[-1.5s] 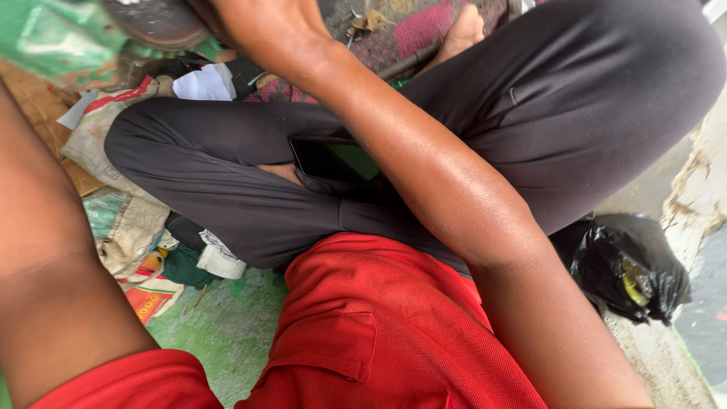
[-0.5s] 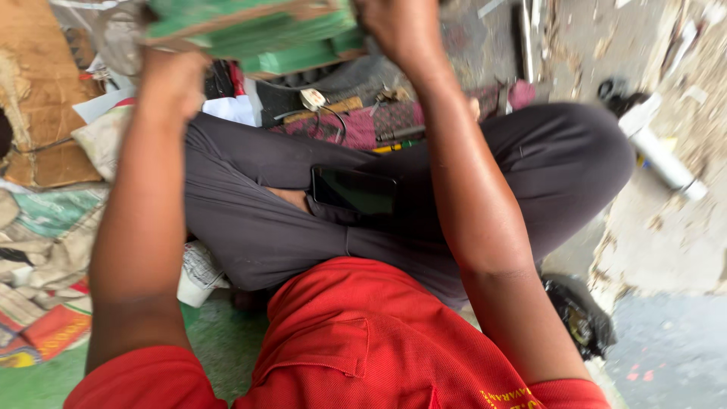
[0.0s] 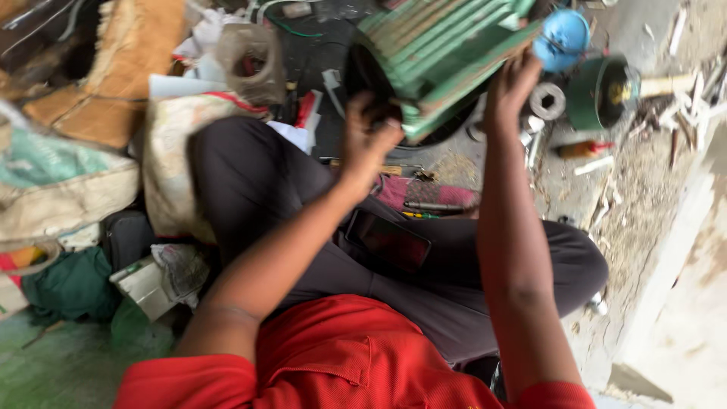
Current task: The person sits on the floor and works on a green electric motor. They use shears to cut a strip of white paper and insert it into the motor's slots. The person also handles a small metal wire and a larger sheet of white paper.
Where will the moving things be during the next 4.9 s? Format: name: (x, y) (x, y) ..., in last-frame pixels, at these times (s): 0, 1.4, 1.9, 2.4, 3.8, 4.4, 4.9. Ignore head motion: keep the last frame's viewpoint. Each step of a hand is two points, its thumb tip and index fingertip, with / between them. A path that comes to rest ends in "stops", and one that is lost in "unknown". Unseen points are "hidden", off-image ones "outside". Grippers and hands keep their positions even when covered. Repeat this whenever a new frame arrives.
green electric motor housing: (443, 59) (526, 33) (568, 35) (567, 16) (544, 42) stops
white paper strip: hidden hidden hidden hidden hidden (534, 133) (521, 144)
left hand: (393, 123)/(373, 93) (454, 111)/(453, 105) (461, 60)/(458, 45) (490, 35)/outside (534, 134)/(544, 102) (533, 132)/(547, 115) (509, 141)/(511, 137)
right hand: (520, 43)/(509, 38) (493, 137)/(508, 116) (537, 120)/(546, 114) (567, 96)/(573, 91) (556, 145)/(558, 156) (562, 130)/(566, 125) (542, 145)/(548, 144)

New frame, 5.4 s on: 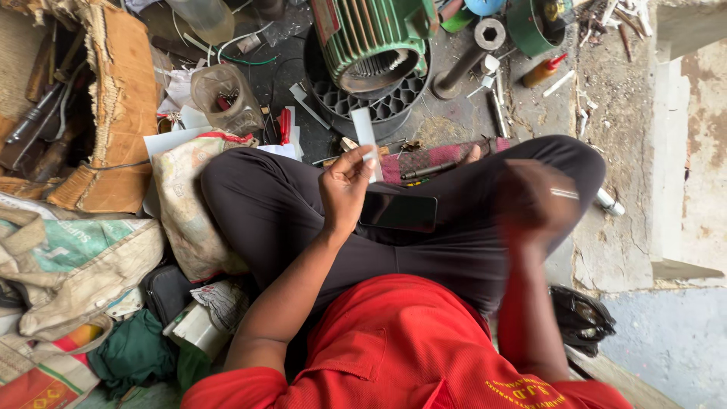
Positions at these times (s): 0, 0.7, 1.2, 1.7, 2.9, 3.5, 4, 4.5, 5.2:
white paper strip: (367, 142) (366, 128) (376, 121) (364, 120) (372, 128) (373, 131) (377, 137) (370, 148) (384, 162)
large metal shears: hidden hidden hidden (682, 176) (431, 180) (434, 181) (433, 179) (427, 183) (427, 183)
left hand: (373, 163)/(372, 149) (379, 154)/(365, 130) (385, 156)/(371, 127) (386, 155)/(370, 129) (404, 178)/(382, 148) (407, 178)/(385, 146) (411, 181)/(386, 147) (373, 157)/(341, 134) (378, 165)/(349, 154)
right hand: (516, 181)/(513, 172) (509, 198)/(503, 200) (531, 204)/(524, 211) (621, 215)/(692, 210) (417, 246)/(443, 167) (419, 243)/(443, 169) (420, 240)/(443, 169) (413, 246)/(438, 169) (414, 245)/(436, 170)

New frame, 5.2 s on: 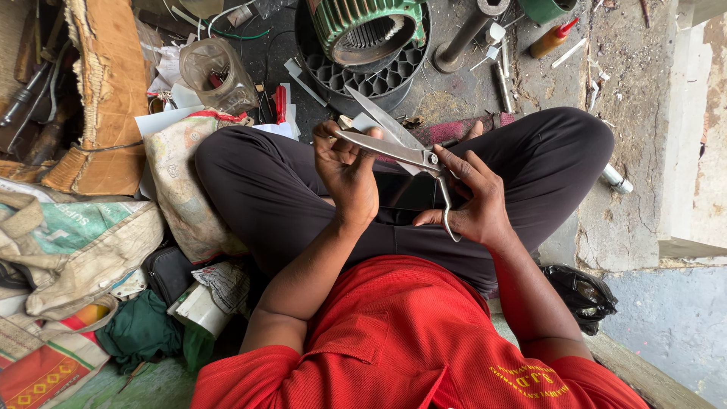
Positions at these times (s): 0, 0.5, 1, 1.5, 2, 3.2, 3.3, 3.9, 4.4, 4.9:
white paper strip: (383, 137) (384, 141) (395, 153) (399, 156) (405, 150) (415, 163) (417, 163) (399, 146) (404, 154) (375, 134)
large metal shears: (429, 159) (426, 159) (427, 161) (425, 158) (422, 143) (426, 149) (428, 148) (465, 140) (444, 136) (434, 157)
left hand: (376, 140)/(345, 129) (375, 142)/(345, 138) (380, 149)/(351, 143) (381, 148)/(351, 142) (384, 138)/(356, 135) (383, 140)/(354, 133) (384, 139)/(354, 134) (365, 123)/(340, 121) (381, 125)/(356, 119) (398, 158)/(384, 138)
right hand: (416, 225)/(439, 144) (414, 226)/(435, 144) (414, 227)/(437, 146) (413, 224)/(433, 144) (412, 210)/(432, 133) (413, 214)/(436, 135) (414, 213)/(437, 136) (449, 191)/(470, 138) (431, 180)/(446, 143) (423, 210)/(440, 152)

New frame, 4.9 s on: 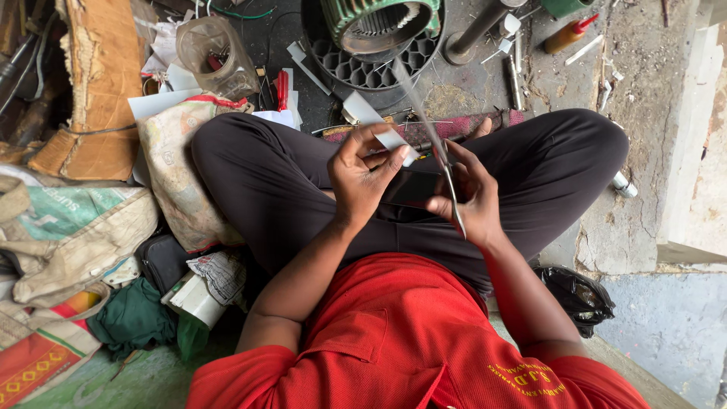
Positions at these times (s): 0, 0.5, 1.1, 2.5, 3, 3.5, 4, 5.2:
white paper strip: (378, 126) (360, 119) (364, 120) (367, 118) (366, 119) (360, 126) (368, 134) (389, 147)
large metal shears: (438, 151) (429, 164) (431, 163) (429, 163) (430, 162) (426, 162) (424, 161) (422, 156)
left hand: (401, 151)/(387, 130) (398, 154)/(370, 114) (399, 160)/(361, 115) (403, 161)/(361, 114) (406, 162)/(362, 115) (374, 141)/(329, 108) (376, 147)/(341, 131) (384, 153)/(355, 140)
right hand: (425, 206)/(445, 146) (415, 227)/(439, 159) (417, 227)/(438, 154) (415, 229)/(437, 156) (417, 227)/(436, 154) (415, 228)/(435, 151) (413, 225)/(434, 150) (408, 217)/(432, 143)

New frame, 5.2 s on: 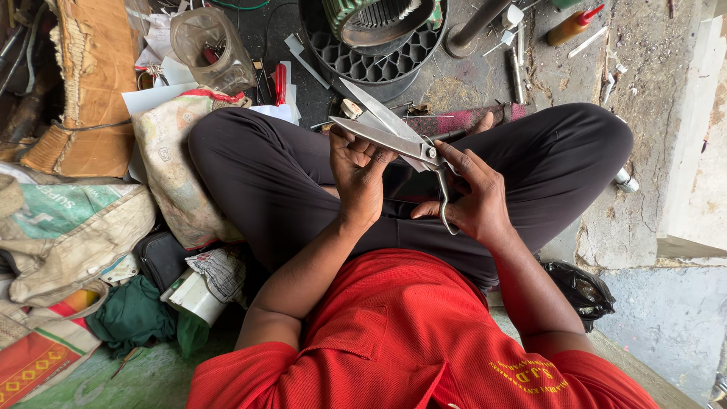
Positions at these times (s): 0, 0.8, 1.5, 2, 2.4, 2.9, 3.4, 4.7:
white paper strip: (394, 142) (415, 159) (418, 163) (422, 171) (424, 174) (427, 176) (414, 149) (398, 151)
large metal shears: (428, 152) (433, 152) (430, 154) (431, 153) (434, 154) (436, 154) (502, 151) hidden
left hand: (390, 148)/(360, 135) (382, 138)/(351, 113) (386, 142)/(354, 117) (391, 144)/(362, 123) (392, 147)/(363, 122) (399, 148)/(369, 119) (389, 128)/(368, 114) (396, 129)/(394, 112)
right hand: (413, 214)/(439, 139) (417, 213)/(446, 138) (415, 218)/(441, 139) (414, 219)/(442, 139) (415, 223)/(442, 139) (419, 224)/(443, 140) (466, 190)/(520, 127) (488, 142)/(489, 130)

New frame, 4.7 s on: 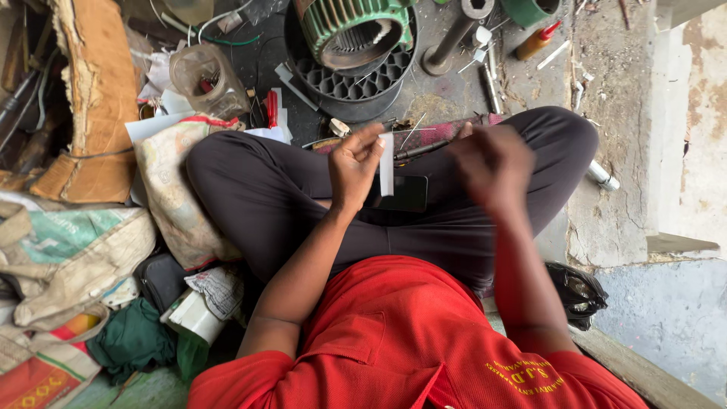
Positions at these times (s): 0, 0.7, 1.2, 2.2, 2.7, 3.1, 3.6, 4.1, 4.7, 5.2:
white paper strip: (386, 164) (409, 182) (406, 179) (404, 177) (404, 174) (407, 174) (403, 173) (416, 172) (415, 157) (395, 154)
left hand: (383, 143)/(381, 128) (399, 154)/(402, 147) (398, 151)/(397, 144) (403, 155)/(402, 148) (403, 155)/(404, 151) (401, 152)/(401, 146) (399, 151)/(398, 143) (387, 148)/(383, 142) (397, 158)/(401, 142) (389, 150)/(384, 140)
right hand: (470, 153)/(470, 142) (408, 158)/(409, 151) (407, 156)/(407, 143) (410, 154)/(411, 146) (411, 155)/(415, 150) (434, 143)/(434, 145) (406, 154)/(408, 146) (429, 148)/(428, 146) (441, 141)/(442, 144) (417, 158)/(434, 126)

